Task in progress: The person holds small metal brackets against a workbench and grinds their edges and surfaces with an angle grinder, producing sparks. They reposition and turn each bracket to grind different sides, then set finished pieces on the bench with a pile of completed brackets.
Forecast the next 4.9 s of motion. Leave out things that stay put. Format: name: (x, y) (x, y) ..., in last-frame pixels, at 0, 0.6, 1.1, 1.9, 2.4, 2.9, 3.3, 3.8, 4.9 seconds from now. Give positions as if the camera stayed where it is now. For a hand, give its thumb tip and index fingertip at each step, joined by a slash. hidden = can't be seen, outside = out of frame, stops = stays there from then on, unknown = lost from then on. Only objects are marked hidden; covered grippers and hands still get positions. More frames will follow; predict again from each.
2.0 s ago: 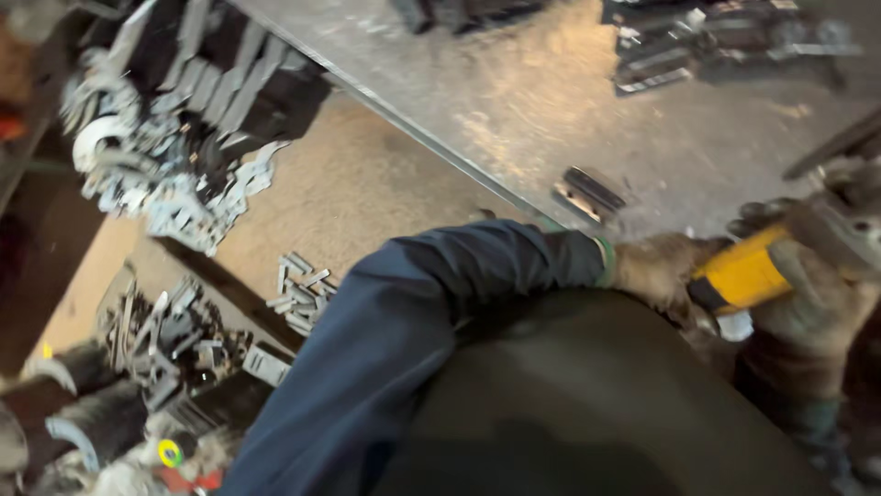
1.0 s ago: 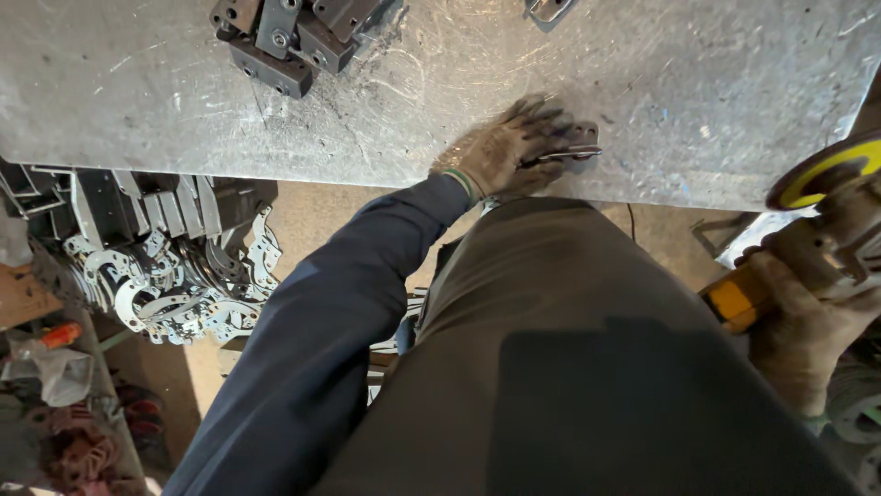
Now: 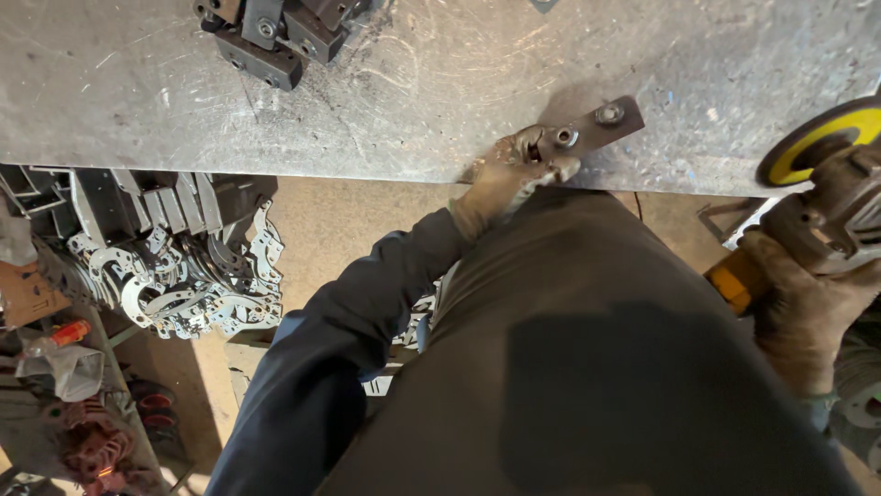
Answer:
yellow angle grinder: (815, 229) outside outside outside outside outside outside outside outside
small steel angle bracket with holes: (592, 128) (657, 160) (799, 224) outside outside outside outside (862, 302) outside
left hand: (557, 166)/(565, 141) (631, 180)/(618, 154) (743, 236)/(746, 198) (857, 315)/(856, 271) (850, 328)/(857, 296) (842, 314)/(852, 282) (857, 317)/(860, 291) (803, 275)/(812, 252) (823, 262)/(841, 249)
right hand: (747, 246)/(810, 203) (870, 300)/outside (868, 321)/outside outside outside outside outside outside outside

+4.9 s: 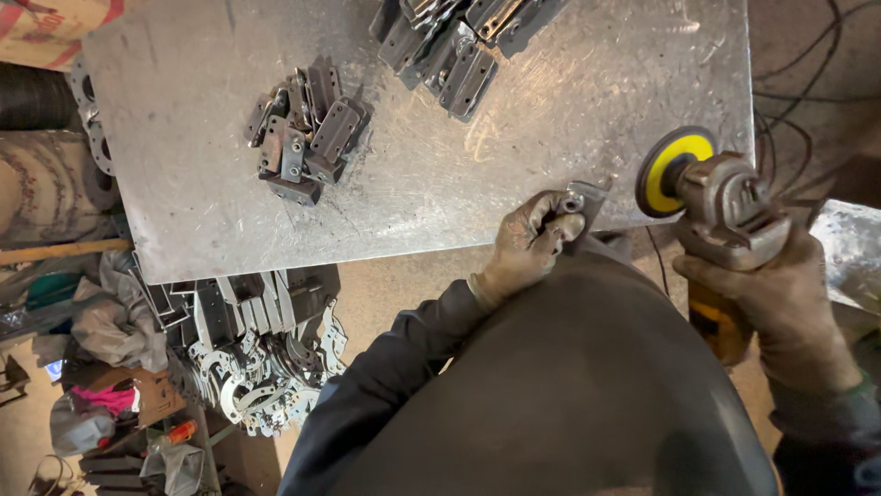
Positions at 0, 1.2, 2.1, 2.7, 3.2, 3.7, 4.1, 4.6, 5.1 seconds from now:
yellow angle grinder: (723, 214) (670, 220) (712, 224) (711, 239) (723, 251) (736, 249) (744, 251) (709, 248) (702, 256)
small steel angle bracket with holes: (580, 212) (574, 203) (583, 208) (584, 238) (588, 237) (560, 210) (522, 210) (578, 236) (588, 262)
left hand: (568, 222)/(576, 211) (562, 233)/(574, 202) (558, 234)/(568, 202) (561, 252)/(575, 227) (564, 250)/(582, 227) (546, 225)/(551, 201) (509, 211)/(503, 203) (552, 260)/(557, 234) (566, 282)/(586, 258)
right hand: (678, 262)/(697, 204) (654, 274)/(702, 187) (677, 281)/(701, 208) (686, 300)/(700, 233) (701, 311)/(705, 238) (712, 301)/(711, 237) (715, 298)/(719, 225) (677, 304)/(691, 234) (679, 319)/(678, 253)

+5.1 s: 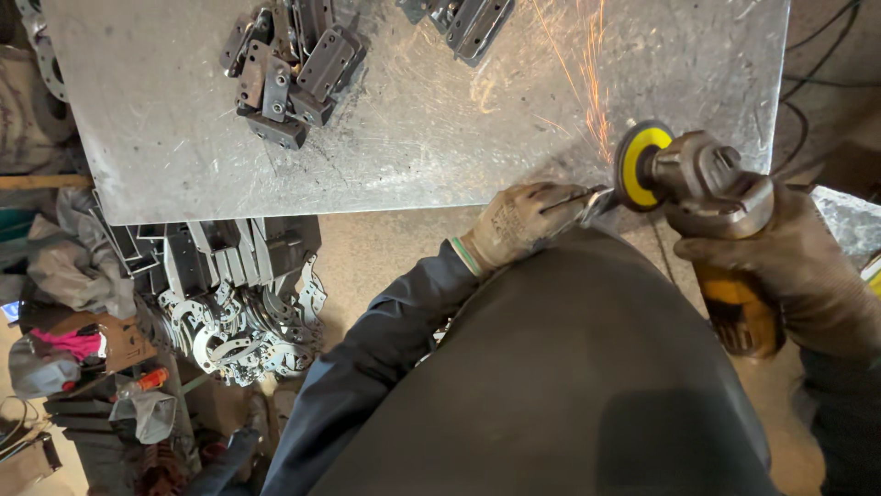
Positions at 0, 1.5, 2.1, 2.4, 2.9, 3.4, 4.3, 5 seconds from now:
yellow angle grinder: (712, 193) (707, 195) (681, 186) (631, 181) (566, 190) (543, 199) (551, 202) (537, 205)
small steel angle bracket with holes: (592, 203) (597, 205) (527, 201) (525, 200) (522, 204) (519, 207) (519, 212) (513, 213)
left hand: (567, 222)/(590, 198) (570, 235)/(585, 196) (508, 219)/(510, 206) (501, 216)/(500, 214) (501, 220)/(499, 212) (503, 225)/(500, 219) stops
right hand: (682, 255)/(686, 192) (668, 254)/(673, 198) (652, 236)/(667, 185) (620, 237)/(640, 186) (566, 235)/(591, 171) (545, 244)/(564, 182) (551, 248)/(576, 185) (535, 248)/(556, 189)

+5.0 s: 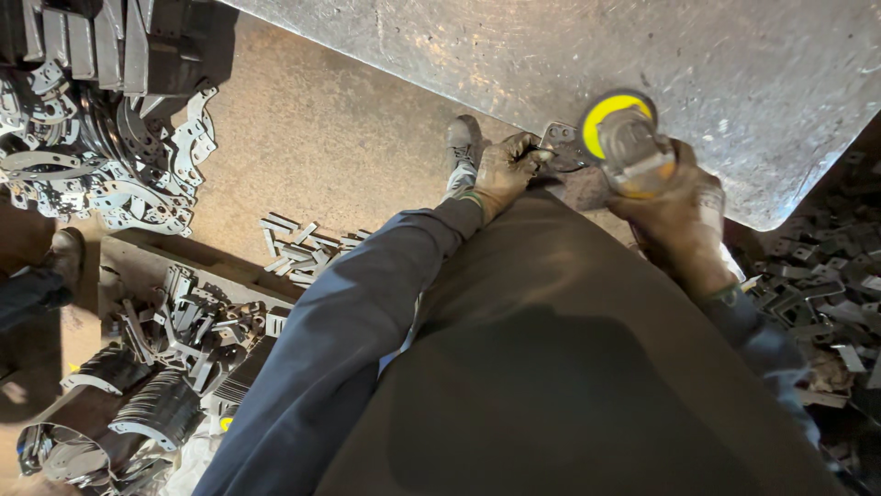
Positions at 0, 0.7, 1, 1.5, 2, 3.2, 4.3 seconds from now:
yellow angle grinder: (632, 150) (669, 157) (714, 185) (788, 210) (806, 207) (839, 193) outside
small steel angle bracket with holes: (566, 146) (575, 146) (582, 148) (607, 89) (630, 102) (730, 152) (720, 175)
left hand: (546, 153)/(548, 148) (546, 152)/(548, 148) (559, 153)/(557, 155) (588, 99)/(576, 75) (630, 113)/(622, 97) (724, 167)/(723, 155) (717, 160)/(701, 181)
right hand: (608, 198)/(659, 141) (636, 199)/(686, 156) (672, 223)/(727, 198) (729, 237)/(778, 211) (746, 236)/(801, 201) (776, 234)/(848, 183) (819, 235)/outside

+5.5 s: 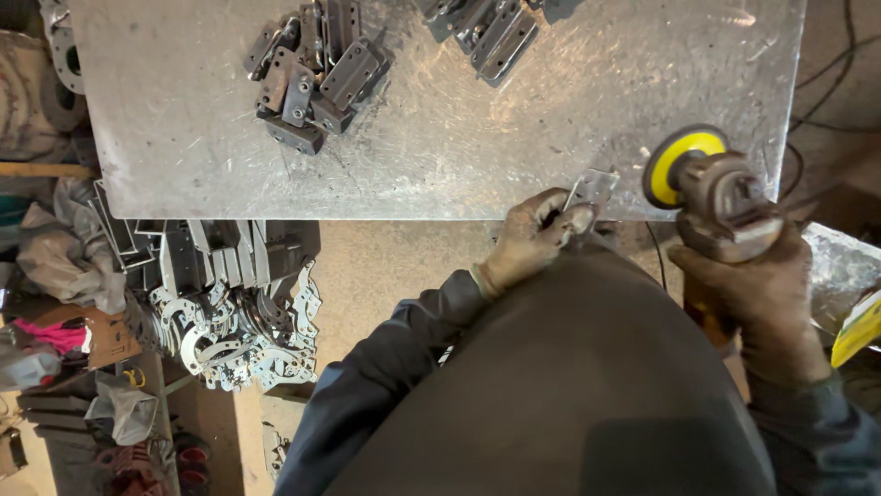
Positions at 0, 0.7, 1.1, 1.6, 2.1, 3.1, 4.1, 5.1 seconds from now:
yellow angle grinder: (720, 207) (699, 208) (718, 214) (709, 231) (729, 235) (741, 227) (739, 224) (708, 217)
small steel angle bracket with holes: (589, 197) (587, 183) (595, 191) (584, 190) (618, 207) (577, 191) (548, 176) (598, 212)
left hand: (581, 213)/(587, 206) (583, 222)/(581, 203) (567, 238)/(580, 197) (571, 229)/(582, 206) (579, 231)/(586, 207) (578, 209)/(582, 189) (546, 199)/(525, 173) (583, 232)/(602, 200)
right hand: (674, 257)/(701, 211) (671, 267)/(719, 184) (685, 269)/(701, 202) (678, 283)/(721, 204) (699, 290)/(717, 222) (708, 283)/(725, 217) (713, 281)/(721, 228) (682, 277)/(693, 213)

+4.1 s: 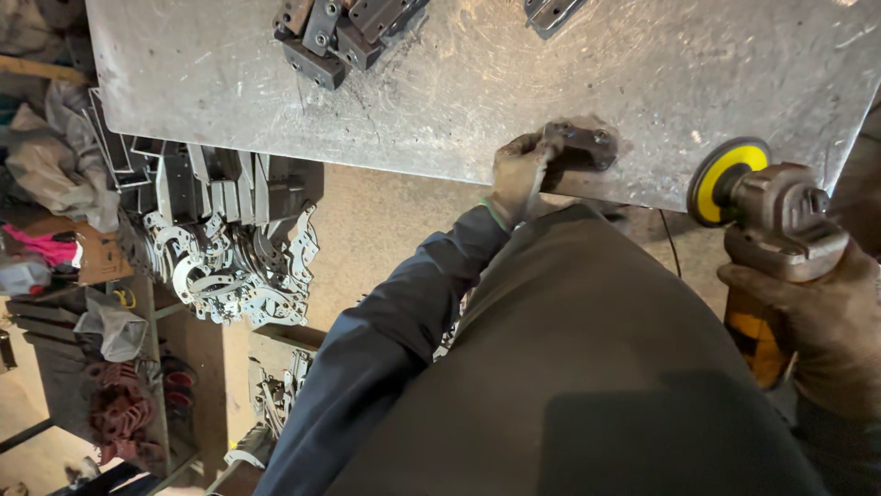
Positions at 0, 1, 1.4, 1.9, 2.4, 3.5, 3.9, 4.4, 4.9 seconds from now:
yellow angle grinder: (775, 223) (749, 210) (763, 220) (786, 225) (719, 190) (634, 191) (630, 176) (596, 167) (606, 159)
small steel angle bracket with holes: (578, 145) (629, 190) (636, 190) (572, 195) (582, 194) (568, 197) (573, 198) (577, 198) (580, 195)
left hand: (571, 169)/(553, 138) (609, 209)/(637, 177) (615, 199)/(620, 177) (549, 208)/(549, 198) (563, 213)/(560, 206) (556, 212)/(542, 205) (550, 214)/(546, 209) (556, 217)/(553, 206) (556, 213)/(557, 204)
right hand: (733, 278)/(754, 224) (708, 269)/(733, 204) (721, 275)/(745, 218) (727, 274)/(762, 202) (684, 243)/(728, 194) (626, 247)/(663, 179) (614, 227)/(657, 157) (593, 226)/(623, 156) (602, 214)/(634, 145)

